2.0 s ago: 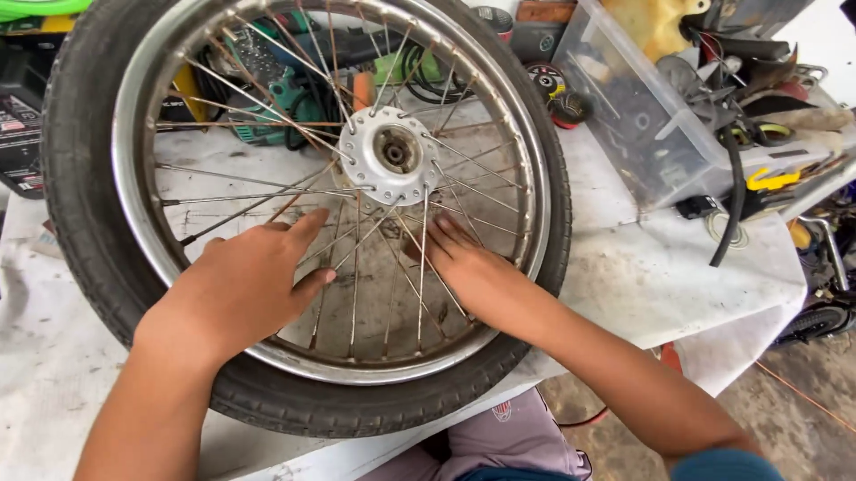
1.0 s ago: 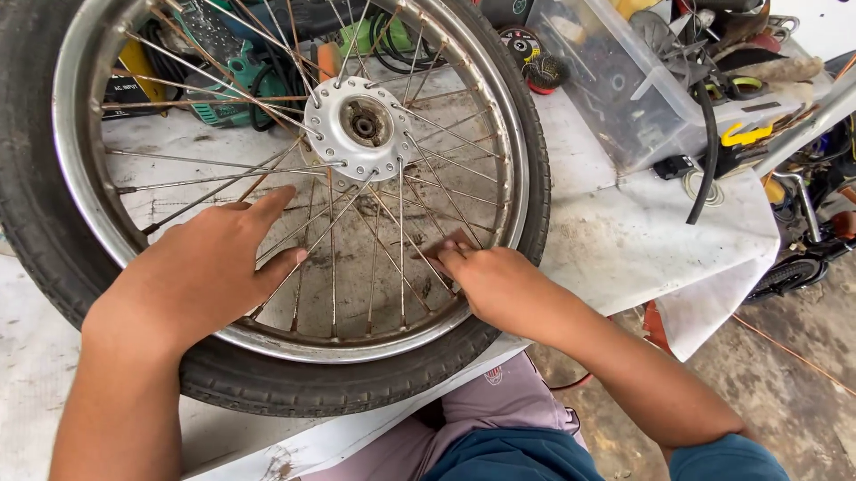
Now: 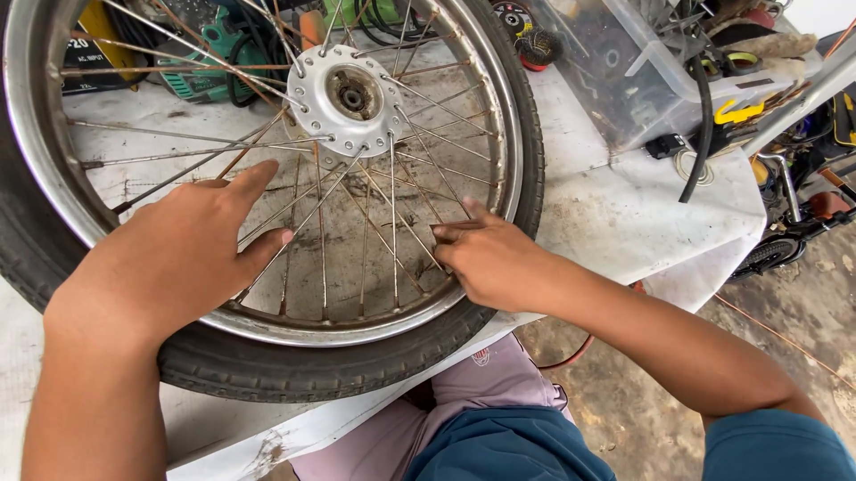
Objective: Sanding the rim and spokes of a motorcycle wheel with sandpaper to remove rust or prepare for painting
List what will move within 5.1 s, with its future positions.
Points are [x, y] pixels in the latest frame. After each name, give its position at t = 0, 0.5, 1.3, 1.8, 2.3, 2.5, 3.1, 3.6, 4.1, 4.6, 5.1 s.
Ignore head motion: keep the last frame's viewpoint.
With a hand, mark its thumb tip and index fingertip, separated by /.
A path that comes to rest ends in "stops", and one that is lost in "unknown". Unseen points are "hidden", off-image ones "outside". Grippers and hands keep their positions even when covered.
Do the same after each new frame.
spoked motorcycle wheel with black tire: [294, 118] [295, 117] [296, 113] [306, 111] [306, 121] [302, 125] [299, 118] [303, 126] [305, 126] [326, 128] [327, 128]
folded reddish-brown sandpaper: [452, 240] [448, 249] [411, 197] [496, 194] [426, 138] [432, 137] [517, 87] [452, 113] [458, 109] [316, 21] [274, 31]
left hand: [282, 234]/[267, 166] [282, 233]/[269, 167] [286, 233]/[274, 167] [285, 235]/[269, 170] [295, 238]/[286, 197] [295, 234]/[278, 193] [309, 249]/[289, 199] [307, 253]/[289, 192] [295, 263]/[284, 212] [209, 175]/[194, 129] [160, 120]/[133, 61]
right hand: [461, 268]/[439, 262] [456, 277]/[433, 250] [438, 248]/[414, 194] [559, 232]/[503, 191] [467, 161]/[423, 126] [482, 185]/[439, 124] [544, 108]/[525, 97] [456, 108]/[462, 131] [459, 120]/[448, 120] [353, 66]/[306, 41] [338, 58]/[282, 70]

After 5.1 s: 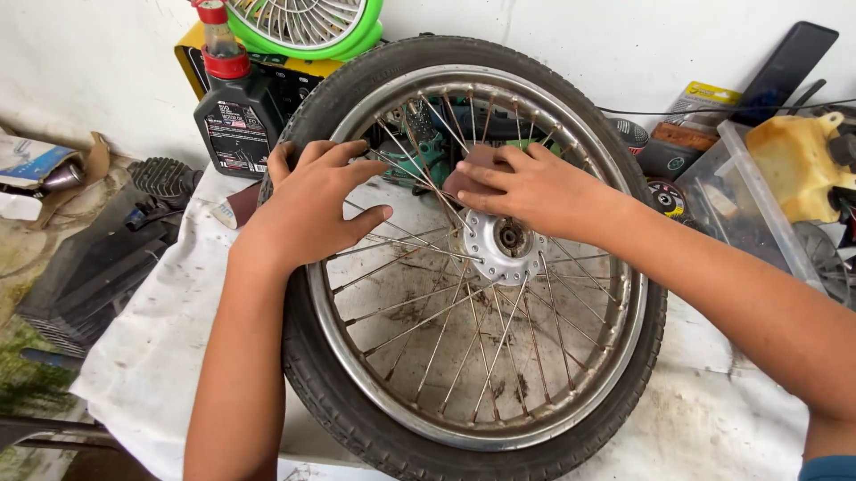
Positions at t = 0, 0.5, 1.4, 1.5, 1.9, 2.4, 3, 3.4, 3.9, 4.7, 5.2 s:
spoked motorcycle wheel with black tire: [481, 254] [483, 249] [475, 249] [475, 249] [475, 249] [475, 249] [479, 238] [476, 234] [481, 237] stops
folded reddish-brown sandpaper: [473, 174] [462, 170] [477, 231] [471, 221] [460, 226] [440, 219] [508, 131] [469, 148] [456, 164] [481, 158] [462, 170]
left hand: [382, 216]/[384, 174] [390, 234]/[393, 186] [428, 238]/[443, 193] [419, 226]/[431, 191] [401, 211]/[440, 199] [419, 221]/[419, 217] [370, 155]/[365, 145] [384, 171]/[385, 162] [346, 169]/[317, 129] [356, 200]/[330, 132] [358, 201]/[331, 132]
right hand: [509, 204]/[465, 199] [486, 203]/[450, 199] [500, 249]/[506, 186] [497, 245]/[514, 186] [492, 226]/[472, 218] [463, 206]/[456, 174] [499, 155]/[496, 121] [464, 196]/[459, 158] [463, 210]/[464, 185] [466, 200]/[481, 173] [456, 204]/[462, 172]

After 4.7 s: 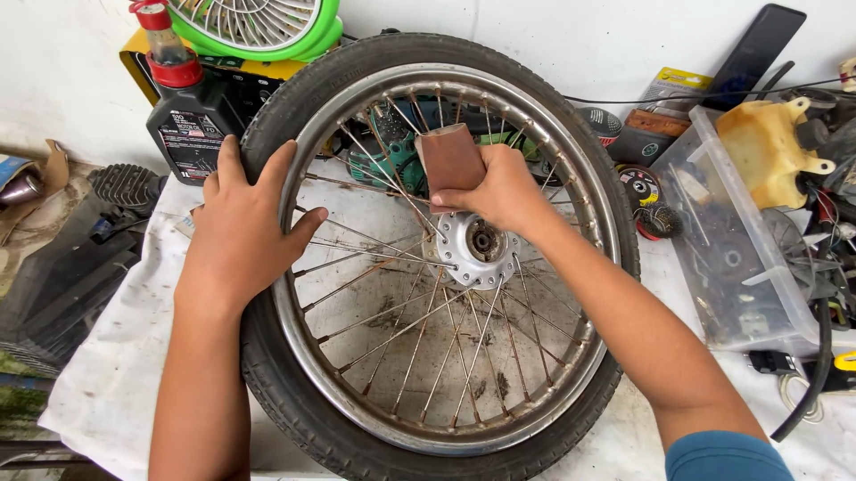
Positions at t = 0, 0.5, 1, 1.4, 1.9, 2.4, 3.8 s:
folded reddish-brown sandpaper: [451, 163] [432, 175] [427, 149] [435, 158] [425, 157] [420, 151] [355, 207]
left hand: [321, 215]/[290, 145] [324, 216]/[291, 145] [324, 217]/[291, 147] [325, 217]/[291, 146] [325, 218]/[290, 146] [324, 218]/[292, 146] [300, 218]/[293, 157]
right hand: [437, 207]/[452, 177] [427, 210]/[433, 177] [421, 205]/[439, 177] [436, 210]/[438, 182] [434, 209]/[433, 172] [425, 206]/[435, 169] [386, 227]/[365, 179]

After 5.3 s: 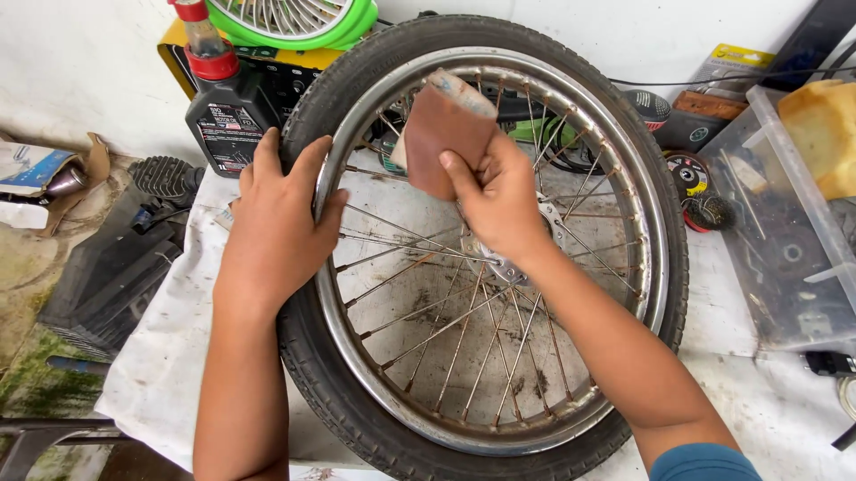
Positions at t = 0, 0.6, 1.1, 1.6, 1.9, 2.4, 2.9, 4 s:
folded reddish-brown sandpaper: [445, 136] [449, 146] [443, 170] [415, 154] [437, 162] [397, 175] [413, 189] [414, 193]
left hand: [340, 199]/[325, 144] [408, 206]/[397, 199] [404, 202]/[399, 194] [373, 180]/[357, 137] [377, 184]/[392, 178] [405, 196]/[425, 182] [412, 220]/[438, 205] [415, 222]/[435, 210]
right hand: [449, 160]/[450, 142] [442, 168]/[440, 161] [434, 194]/[428, 163] [420, 198]/[421, 184] [439, 182]/[440, 138] [425, 208]/[420, 201] [571, 175]/[579, 164] [564, 176]/[557, 188]

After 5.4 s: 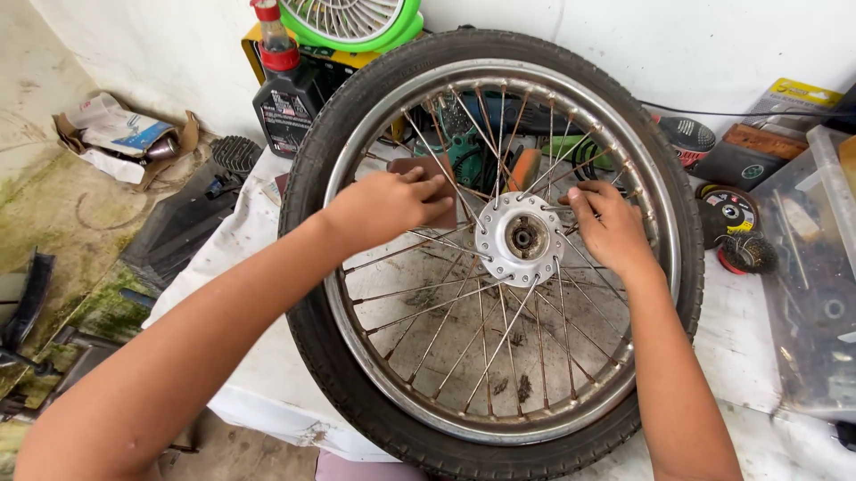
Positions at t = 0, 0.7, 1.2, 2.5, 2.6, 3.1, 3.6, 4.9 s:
spoked motorcycle wheel with black tire: [500, 244] [500, 245] [498, 245] [476, 238] [475, 234] [461, 228] stops
folded reddish-brown sandpaper: [428, 188] [414, 176] [416, 188] [441, 110] [441, 112] [442, 126] [431, 115] [466, 162]
left hand: [420, 205]/[443, 205] [397, 187]/[426, 193] [409, 198]/[451, 194] [347, 126]/[340, 107] [351, 126]/[340, 103] [345, 126]/[334, 100] stops
right hand: [571, 190]/[565, 205] [571, 193]/[565, 210] [575, 195]/[565, 203] [432, 118]/[452, 83] [432, 117]/[446, 86] [426, 125]/[444, 107] [442, 128]/[422, 115] [498, 165]/[473, 174]

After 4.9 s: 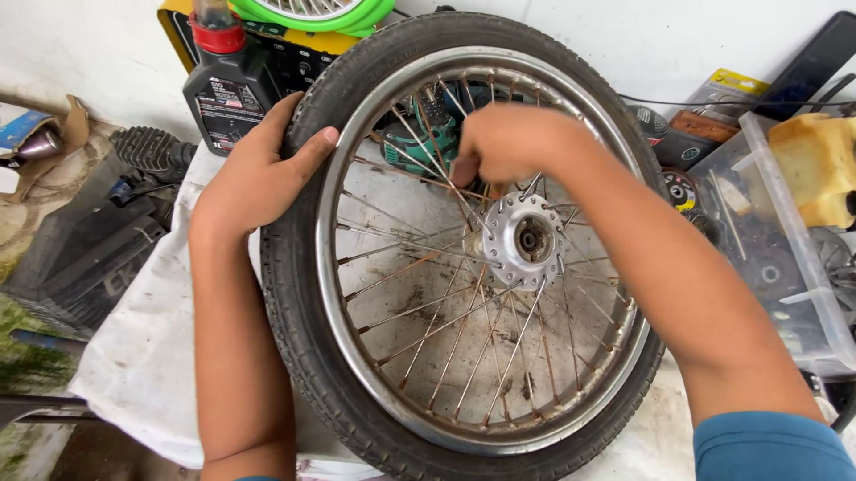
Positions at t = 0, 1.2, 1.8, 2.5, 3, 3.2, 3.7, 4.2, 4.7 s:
folded reddish-brown sandpaper: [464, 167] [454, 185] [453, 162] [448, 198] [447, 199] [457, 165] [551, 113] [519, 123] [534, 98]
left hand: [331, 130]/[304, 96] [326, 130]/[305, 99] [330, 134]/[309, 100] [331, 136]/[307, 98] [332, 136]/[320, 98] [335, 135]/[324, 97] [333, 135]/[322, 99] stops
right hand: [503, 171]/[469, 179] [469, 227]/[455, 193] [457, 193]/[456, 179] [453, 222]/[464, 173] [440, 224]/[449, 157] [463, 132]/[463, 128] [549, 110]/[546, 96] [496, 122]/[519, 102] [513, 108]/[540, 94]

